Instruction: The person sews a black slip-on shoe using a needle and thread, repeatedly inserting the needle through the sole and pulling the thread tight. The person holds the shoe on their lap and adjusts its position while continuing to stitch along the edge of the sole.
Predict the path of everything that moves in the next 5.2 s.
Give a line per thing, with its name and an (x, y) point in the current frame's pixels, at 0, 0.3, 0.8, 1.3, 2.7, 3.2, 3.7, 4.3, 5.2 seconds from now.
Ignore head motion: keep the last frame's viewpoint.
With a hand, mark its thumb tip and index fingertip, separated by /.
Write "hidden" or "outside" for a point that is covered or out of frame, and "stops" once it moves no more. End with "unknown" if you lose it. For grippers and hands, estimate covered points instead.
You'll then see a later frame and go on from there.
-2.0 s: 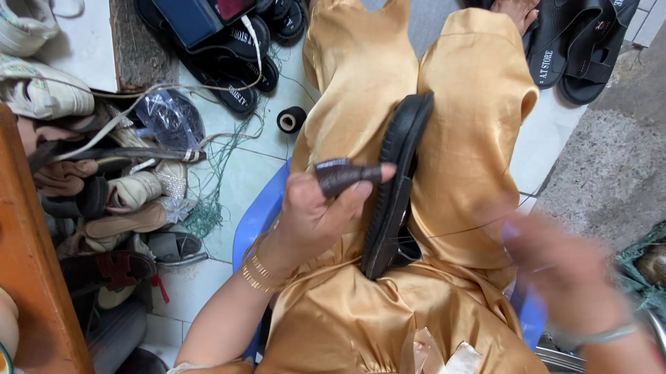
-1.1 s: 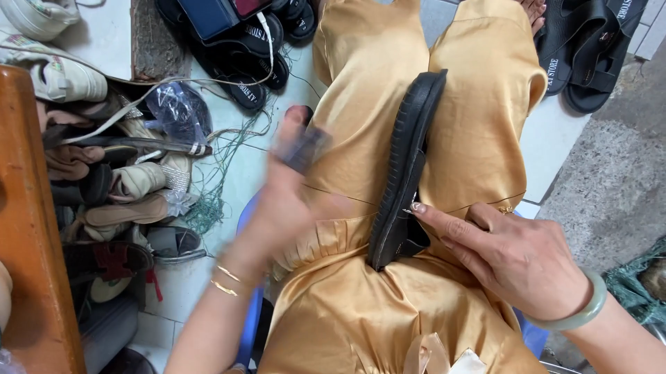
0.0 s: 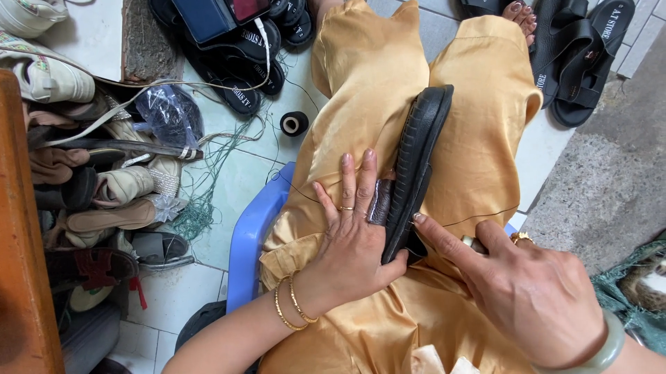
black slip-on sandal: (416, 175) (414, 177) (412, 190) (412, 190) (430, 171) (422, 183) (422, 183) (422, 183) (410, 172)
wooden-handled stitching awl: (468, 242) (436, 225) (466, 267) (441, 230) (505, 237) (498, 243) (493, 248) (459, 235) (456, 232)
black sewing thread: (468, 218) (468, 218) (468, 218) (487, 204) (458, 223) (475, 224) (393, 163) (343, 181) (473, 208)
left hand: (404, 256)/(394, 176) (402, 253)/(396, 187) (362, 228)/(359, 209) (374, 279)/(374, 255) (403, 270)/(392, 211) (368, 274)/(335, 280) (397, 41)/(409, 43) (254, 124)/(228, 102) (397, 243)/(388, 188)
right hand: (451, 272)/(424, 222) (430, 243)/(423, 223) (445, 285)/(447, 249) (420, 258)/(448, 231) (463, 252)/(474, 217) (481, 233)/(489, 224) (466, 251)/(491, 253) (462, 254)/(441, 217) (459, 251)/(418, 209)

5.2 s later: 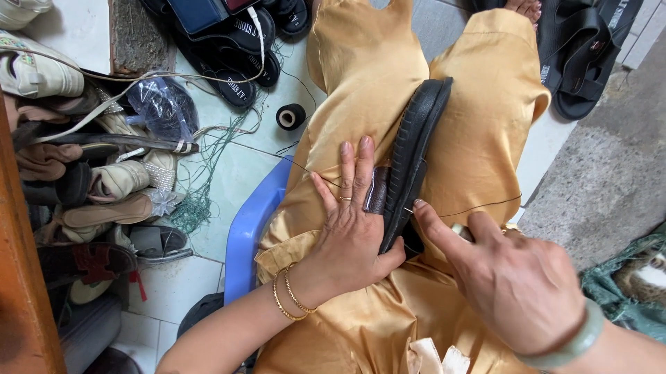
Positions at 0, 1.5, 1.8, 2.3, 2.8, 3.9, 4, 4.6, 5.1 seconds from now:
black slip-on sandal: (413, 168) (414, 187) (420, 188) (438, 192) (427, 184) (418, 194) (418, 194) (413, 183) (418, 179)
wooden-handled stitching awl: (460, 232) (444, 229) (448, 235) (458, 244) (469, 253) (496, 253) (530, 234) (451, 233) (436, 223)
black sewing thread: (479, 207) (494, 213) (373, 224) (468, 233) (491, 219) (441, 236) (470, 221) (488, 207) (488, 207)
left hand: (399, 242)/(390, 185) (387, 228)/(394, 183) (373, 229)/(373, 191) (420, 253)/(406, 195) (413, 263)/(385, 191) unknown
right hand: (462, 251)/(421, 208) (444, 229)/(402, 204) (434, 236)/(436, 199) (576, 320)/(556, 272) (459, 246)/(453, 238) (467, 241)/(482, 250) (495, 242)/(502, 224) (456, 248)/(431, 213) (428, 243)/(431, 224)

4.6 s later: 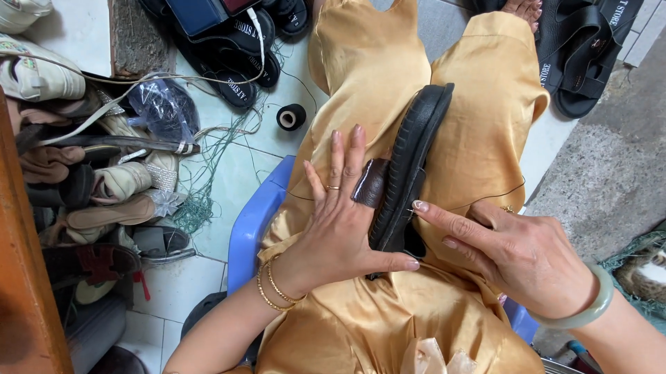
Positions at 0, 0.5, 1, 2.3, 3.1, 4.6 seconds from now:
black slip-on sandal: (409, 177) (414, 172) (417, 190) (415, 181) (402, 211) (402, 177)
wooden-handled stitching awl: (447, 225) (432, 216) (448, 232) (503, 252) hidden (442, 216)
black sewing thread: (484, 198) (484, 198) (486, 208) (446, 225) (456, 226) hidden
left hand: (422, 267)/(403, 173) (407, 249)/(382, 173) (372, 305)/(386, 266) (407, 258)/(386, 190) (375, 223)/(397, 205) (416, 245)/(387, 145)
right hand: (453, 241)/(428, 206) (424, 236)/(427, 217) (437, 239)/(439, 195) (458, 263)/(458, 249) (614, 247)/(607, 168) (463, 229)/(422, 197)

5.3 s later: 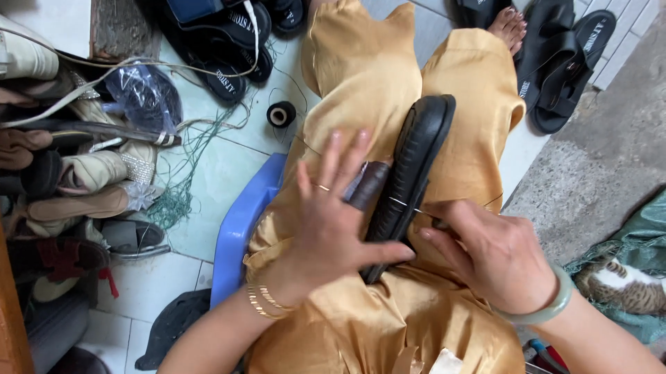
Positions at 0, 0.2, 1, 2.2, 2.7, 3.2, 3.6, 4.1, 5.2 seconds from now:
black slip-on sandal: (408, 187) (410, 190) (409, 173) (437, 176) (440, 221) (440, 221) (440, 221) (425, 126) (426, 140)
wooden-handled stitching awl: (439, 221) (450, 225) (577, 273) hidden hidden hidden (572, 220) (482, 153) (477, 152)
black sewing thread: (479, 205) (366, 216) (444, 240) hidden hidden hidden hidden hidden (537, 117)
left hand: (417, 245)/(390, 160) (363, 208)/(351, 189) (402, 230)/(393, 179) (419, 268)/(388, 259) (514, 17)/(535, 13) outside/(563, 8) (287, 70)/(301, 87) (447, 178)/(416, 69) (412, 171)/(401, 140)
right hand: (425, 236)/(433, 215) (434, 236)/(444, 190) (549, 271)/(515, 245) unknown

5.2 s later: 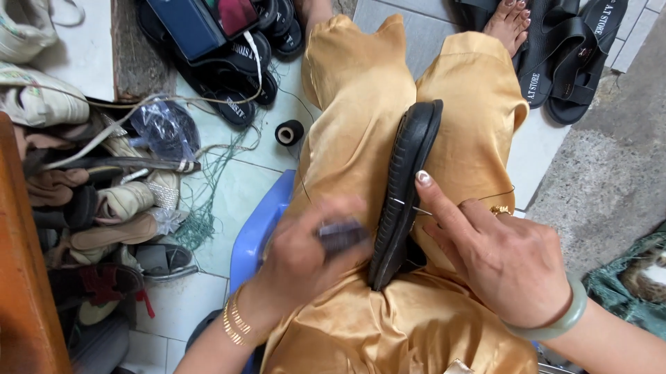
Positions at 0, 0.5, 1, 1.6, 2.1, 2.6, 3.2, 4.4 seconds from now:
black slip-on sandal: (404, 194) (407, 191) (408, 195) (402, 199) (406, 205) (406, 205) (386, 204) (393, 214)
wooden-handled stitching awl: (442, 218) (448, 217) (532, 240) (514, 241) (500, 241) (483, 234) (461, 224) (428, 223)
black sewing thread: (484, 197) (478, 193) (460, 209) (487, 218) (385, 145) (425, 204) hidden (370, 213)
left hand: (372, 250)/(360, 220) (408, 239)/(379, 189) (393, 264)/(382, 239) (387, 300)/(357, 233) outside (188, 77)/(203, 94) (414, 261)/(383, 158) (365, 242)/(359, 226)
right hand: (429, 223)/(424, 181) (444, 240)/(427, 180) (517, 259)/(531, 267) (624, 268)/(619, 265) (460, 236)/(480, 244) (482, 233)/(465, 204) (470, 241)/(409, 205) (431, 230)/(415, 195)

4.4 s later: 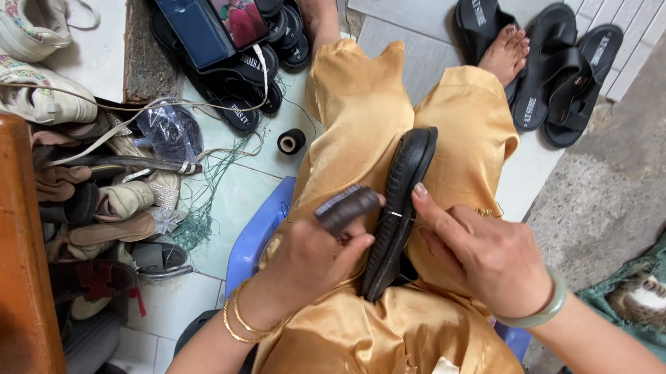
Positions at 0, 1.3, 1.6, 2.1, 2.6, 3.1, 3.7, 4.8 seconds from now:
wooden-handled stitching awl: (432, 224) hidden hidden (465, 246) (449, 219) (452, 227) (448, 230) (491, 290)
black sewing thread: (375, 213) hidden (451, 228) (376, 137) (355, 185) (319, 166) hidden (442, 221)
left hand: (370, 240)/(365, 224) (385, 277)/(362, 199) (376, 209)/(397, 172) outside/(313, 2) (340, 168)/(275, 87) (422, 258)/(392, 158) (401, 253)/(383, 179) (389, 230)/(381, 227)
right hand: (434, 231)/(420, 196) (627, 262)/(617, 265) outside/(615, 162) (439, 227)/(470, 253) (455, 227)/(425, 197) (462, 237)/(421, 198) (433, 239)/(439, 188) (476, 294)/(499, 300)

